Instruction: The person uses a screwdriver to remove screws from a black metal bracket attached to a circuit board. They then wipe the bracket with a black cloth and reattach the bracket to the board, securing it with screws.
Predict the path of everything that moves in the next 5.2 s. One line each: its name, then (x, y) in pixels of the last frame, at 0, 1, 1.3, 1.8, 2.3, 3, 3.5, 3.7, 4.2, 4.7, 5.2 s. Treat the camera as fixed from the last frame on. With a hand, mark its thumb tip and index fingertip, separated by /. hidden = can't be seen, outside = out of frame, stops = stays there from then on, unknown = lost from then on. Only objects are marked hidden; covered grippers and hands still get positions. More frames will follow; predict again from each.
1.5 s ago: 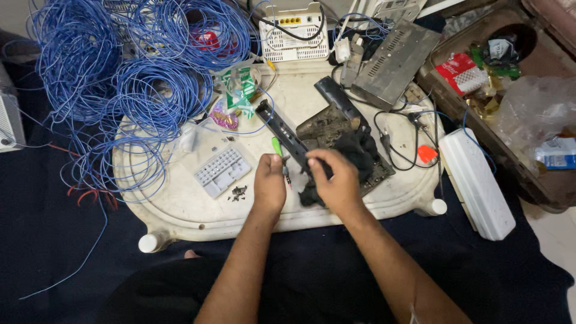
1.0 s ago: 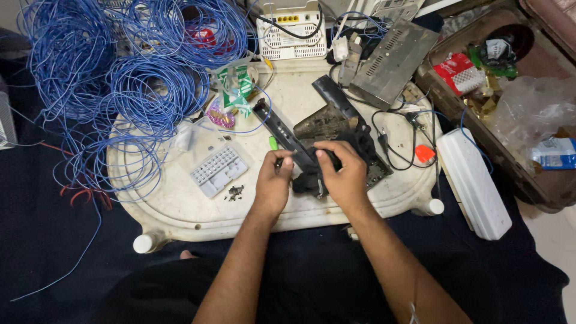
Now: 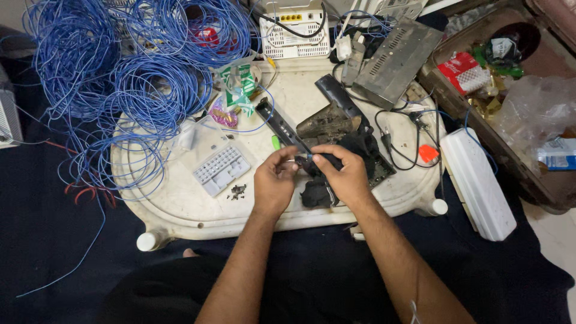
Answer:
black cloth: (348, 163) (348, 163) (348, 163) (348, 163) (348, 163) (348, 163) (348, 163) (348, 163) (348, 163) (368, 151) (461, 122)
left hand: (296, 168)/(294, 151) (294, 170)/(293, 150) (301, 167)/(299, 154) (293, 162)/(306, 159) (293, 163)/(308, 165) (295, 166)/(307, 167) (297, 167)/(305, 167) (299, 168)/(304, 169) (297, 170)/(298, 166) (300, 165)/(298, 168) (304, 168)/(301, 172)
right hand: (315, 158)/(315, 151) (312, 163)/(311, 157) (312, 163)/(310, 152) (312, 157)/(310, 151) (309, 162)/(310, 156) (310, 160)/(312, 155) (309, 160)/(313, 157) (310, 159)/(314, 158) (308, 159)/(315, 155) (319, 170)/(347, 131) (490, 117)/(493, 121)

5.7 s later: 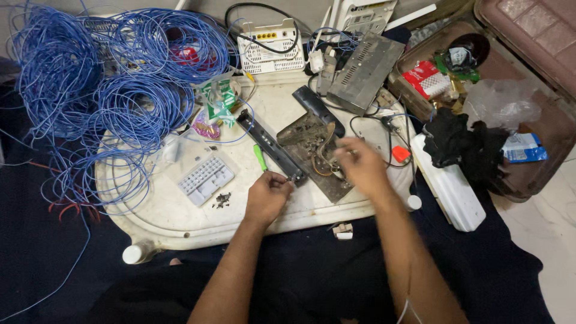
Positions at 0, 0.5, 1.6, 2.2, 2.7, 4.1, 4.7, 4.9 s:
green-handled screwdriver: (263, 163) (263, 163) (263, 163) (261, 176) (272, 180) (288, 179) (284, 183) (285, 176)
left hand: (291, 184)/(285, 184) (279, 181)/(274, 178) (267, 201)/(258, 200) (272, 208)/(266, 187) (268, 189)/(264, 163) (287, 187)/(286, 172) (278, 171)/(272, 159) (264, 163)/(255, 153)
right hand: (339, 153)/(341, 142) (292, 188)/(289, 179) (278, 202)/(282, 186) (283, 195)/(287, 194) (289, 178)/(291, 174) (289, 177)/(291, 169) (285, 177)/(285, 169) (282, 182)/(284, 171)

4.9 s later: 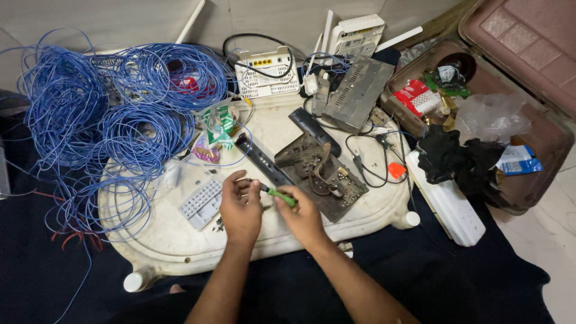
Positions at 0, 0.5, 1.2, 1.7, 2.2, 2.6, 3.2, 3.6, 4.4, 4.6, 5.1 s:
green-handled screwdriver: (277, 195) (299, 186) (323, 171) (318, 173) (310, 176) (304, 180) (297, 186) (301, 189) (304, 183) (296, 191) (311, 176)
left hand: (257, 182)/(248, 174) (277, 196)/(277, 189) (280, 216)/(289, 194) (283, 216)/(289, 201) (284, 218)/(290, 200) stops
right hand: (276, 200)/(278, 190) (307, 175)/(303, 181) (313, 175)/(318, 165) (308, 179)/(310, 173) (303, 183)/(304, 175) (296, 189)/(298, 182) (290, 195)/(294, 187) (294, 198)/(295, 189) (297, 191)/(301, 183) (289, 199)/(296, 186) (300, 191)/(300, 184)

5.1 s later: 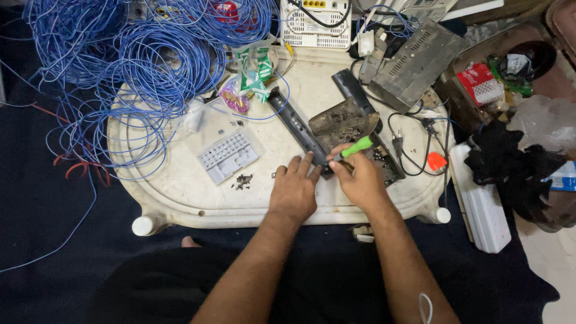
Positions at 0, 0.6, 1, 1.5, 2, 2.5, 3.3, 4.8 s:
green-handled screwdriver: (352, 150) (367, 142) (363, 143) (375, 141) (344, 157) (343, 152) (356, 145) (346, 151)
left hand: (310, 187)/(318, 167) (316, 167)/(316, 159) (321, 165)/(319, 162) (309, 179)/(316, 162) (309, 185)/(317, 167) stops
right hand: (333, 164)/(335, 156) (343, 154)/(348, 140) (339, 157)/(345, 142) (351, 157)/(357, 143) (330, 175)/(334, 162) (331, 173)/(335, 161) (331, 162)/(337, 151) (330, 171)/(336, 157)

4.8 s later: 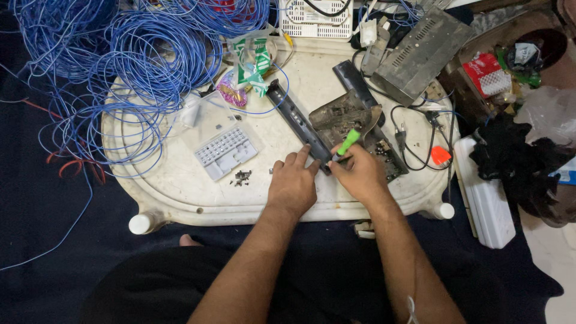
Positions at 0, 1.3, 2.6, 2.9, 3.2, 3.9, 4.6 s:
green-handled screwdriver: (346, 146) (359, 148) (366, 155) (345, 163) (348, 175) (346, 177) (291, 181)
left hand: (309, 181)/(317, 162) (307, 180)/(316, 162) (286, 178)/(285, 144) (310, 182)/(307, 177) (299, 183)/(302, 175) (221, 151)/(222, 144) (192, 157)/(192, 135)
right hand: (329, 166)/(336, 152) (343, 154)/(346, 148) (342, 160)/(342, 154) (324, 169)/(324, 157) (332, 170)/(325, 164) (318, 176)/(320, 168) (268, 189)/(270, 180)

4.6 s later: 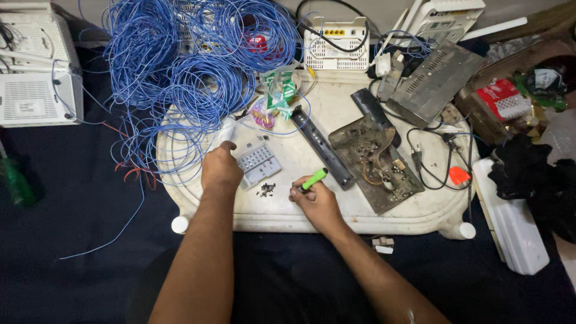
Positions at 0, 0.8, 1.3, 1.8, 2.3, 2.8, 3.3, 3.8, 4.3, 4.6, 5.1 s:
long black metal bracket: (322, 148) (322, 148) (322, 148) (322, 148) (328, 152) (329, 150) (375, 150) (367, 166) (309, 152) (300, 152) (321, 150)
green-handled screwdriver: (310, 182) (312, 180) (313, 179) (333, 166) (322, 190) (313, 213) (279, 211) stops
dusty circuit board: (375, 163) (375, 163) (375, 163) (375, 163) (375, 163) (375, 163) (375, 163) (375, 163) (367, 164) stops
left hand: (233, 164)/(234, 147) (242, 161)/(242, 152) (238, 163)/(244, 151) (289, 185)/(298, 159) (303, 199)/(307, 191) (308, 211)/(300, 193) (338, 186)/(319, 145) (337, 188)/(330, 160) (313, 173)/(294, 169) (305, 172)/(292, 172) (305, 171)/(298, 163)
right hand: (293, 193)/(295, 185) (292, 193)/(295, 185) (294, 190)/(295, 184) (317, 181)/(319, 177) (346, 193)/(351, 178) (345, 191)/(347, 183) (411, 167)/(398, 161) (424, 158)/(408, 156) (370, 192)/(389, 175) (368, 195)/(388, 182) (379, 152)/(399, 136)

